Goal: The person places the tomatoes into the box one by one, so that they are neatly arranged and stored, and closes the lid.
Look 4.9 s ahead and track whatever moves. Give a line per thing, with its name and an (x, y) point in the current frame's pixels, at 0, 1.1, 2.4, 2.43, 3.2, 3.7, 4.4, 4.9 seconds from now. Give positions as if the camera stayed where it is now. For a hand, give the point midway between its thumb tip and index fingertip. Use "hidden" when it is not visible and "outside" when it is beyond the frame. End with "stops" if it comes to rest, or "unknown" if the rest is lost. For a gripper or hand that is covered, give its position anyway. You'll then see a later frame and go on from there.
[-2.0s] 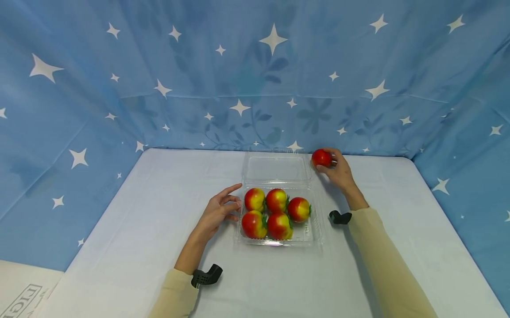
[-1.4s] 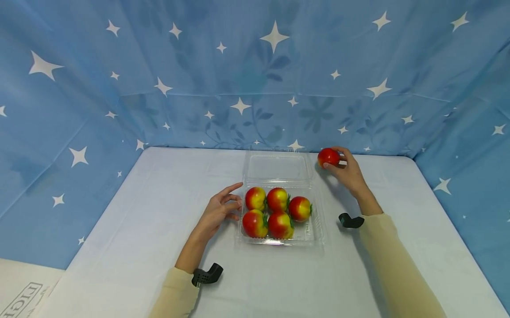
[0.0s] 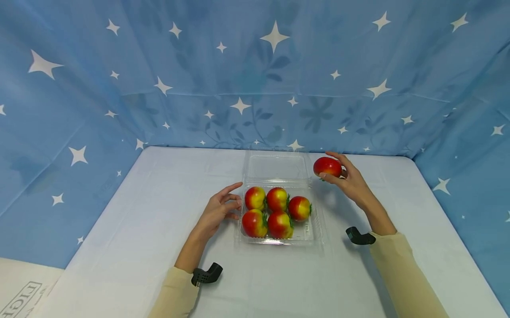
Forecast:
red and yellow tomato: (327, 168) (318, 172) (321, 180) (321, 180) (316, 187) (312, 195) (308, 211) (307, 221)
right hand: (329, 164) (321, 168) (324, 177) (324, 177) (320, 186) (316, 195) (312, 211) (308, 221)

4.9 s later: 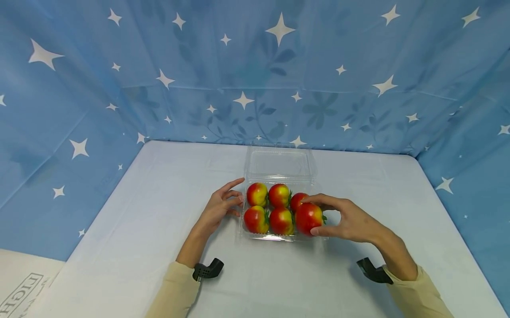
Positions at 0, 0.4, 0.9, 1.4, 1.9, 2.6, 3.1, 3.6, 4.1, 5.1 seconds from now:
left hand: (248, 189) (247, 189) (247, 189) (247, 189) (247, 189) (247, 189) (247, 189) (247, 189) (247, 187) (249, 178)
right hand: (311, 218) (311, 215) (309, 219) (309, 222) (309, 222) (313, 221) (317, 206) (324, 189) (321, 179) (320, 177)

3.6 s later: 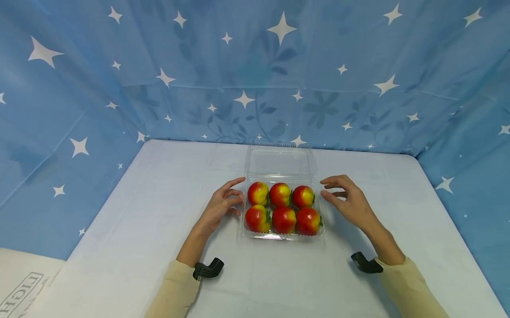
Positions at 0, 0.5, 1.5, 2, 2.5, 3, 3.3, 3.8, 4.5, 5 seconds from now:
clear plastic clamshell box: (281, 197) (281, 197) (282, 196) (282, 191) (283, 187) stops
left hand: (247, 188) (248, 187) (250, 178) (251, 176) (250, 175) (250, 172) (248, 167) (249, 164) (249, 157) (248, 152)
right hand: (325, 188) (322, 178) (320, 176) (323, 173) (325, 167) (327, 165) (329, 163) (330, 164) stops

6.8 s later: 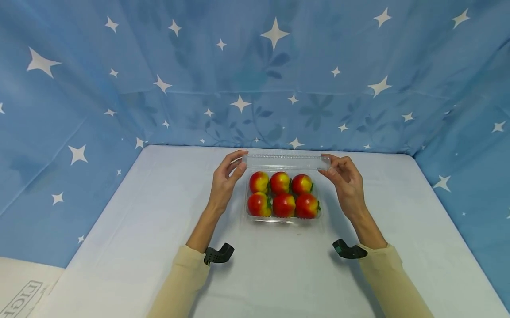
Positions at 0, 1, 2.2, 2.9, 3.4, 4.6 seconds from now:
red and yellow tomato: (308, 207) (305, 197) (303, 187) stops
clear plastic clamshell box: (284, 188) (282, 181) (280, 176) stops
left hand: (249, 159) (253, 175) (253, 181) (253, 185) stops
right hand: (334, 169) (328, 175) (321, 183) (322, 184) (323, 188) (324, 189)

